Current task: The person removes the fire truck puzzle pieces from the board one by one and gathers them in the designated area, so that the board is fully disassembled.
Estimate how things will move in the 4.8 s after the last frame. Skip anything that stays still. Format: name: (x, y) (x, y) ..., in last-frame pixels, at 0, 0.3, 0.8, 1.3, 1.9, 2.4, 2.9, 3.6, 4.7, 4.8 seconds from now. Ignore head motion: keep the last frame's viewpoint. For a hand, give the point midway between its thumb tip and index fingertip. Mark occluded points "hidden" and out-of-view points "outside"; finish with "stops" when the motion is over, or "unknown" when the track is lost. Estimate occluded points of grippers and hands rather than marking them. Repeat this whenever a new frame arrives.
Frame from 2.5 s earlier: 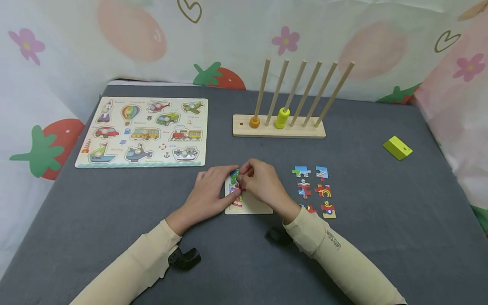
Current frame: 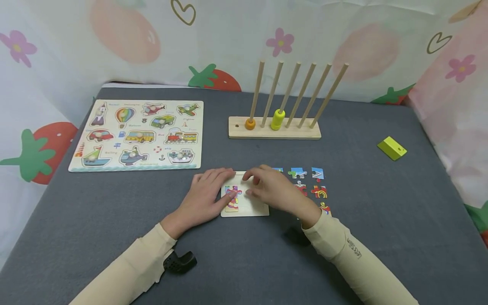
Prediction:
fire truck cab window puzzle piece: (233, 191) (232, 193) (232, 193) (232, 194) (232, 194) (252, 184) (282, 192) stops
right hand: (243, 184) (232, 189) (234, 190) (234, 183) (233, 184) (250, 177) (278, 184) (276, 188) (239, 200) (235, 201)

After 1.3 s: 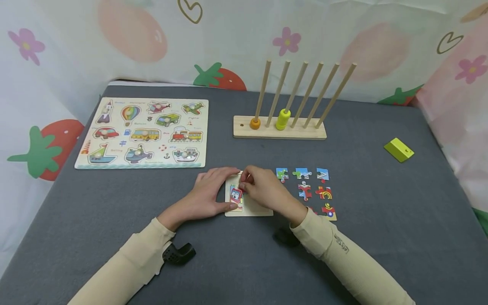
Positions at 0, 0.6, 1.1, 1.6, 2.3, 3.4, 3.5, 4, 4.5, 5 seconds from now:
fire truck cab window puzzle piece: (236, 194) (236, 194) (256, 184) (286, 192) stops
fire truck bumper puzzle piece: (237, 207) (237, 207) (237, 207) (237, 207) (237, 207) (237, 207) (237, 207) (235, 204) (236, 204) (267, 194)
right hand: (238, 183) (237, 184) (255, 176) (283, 184) (281, 188) (243, 200) (239, 201) (235, 204) (237, 197) (266, 185)

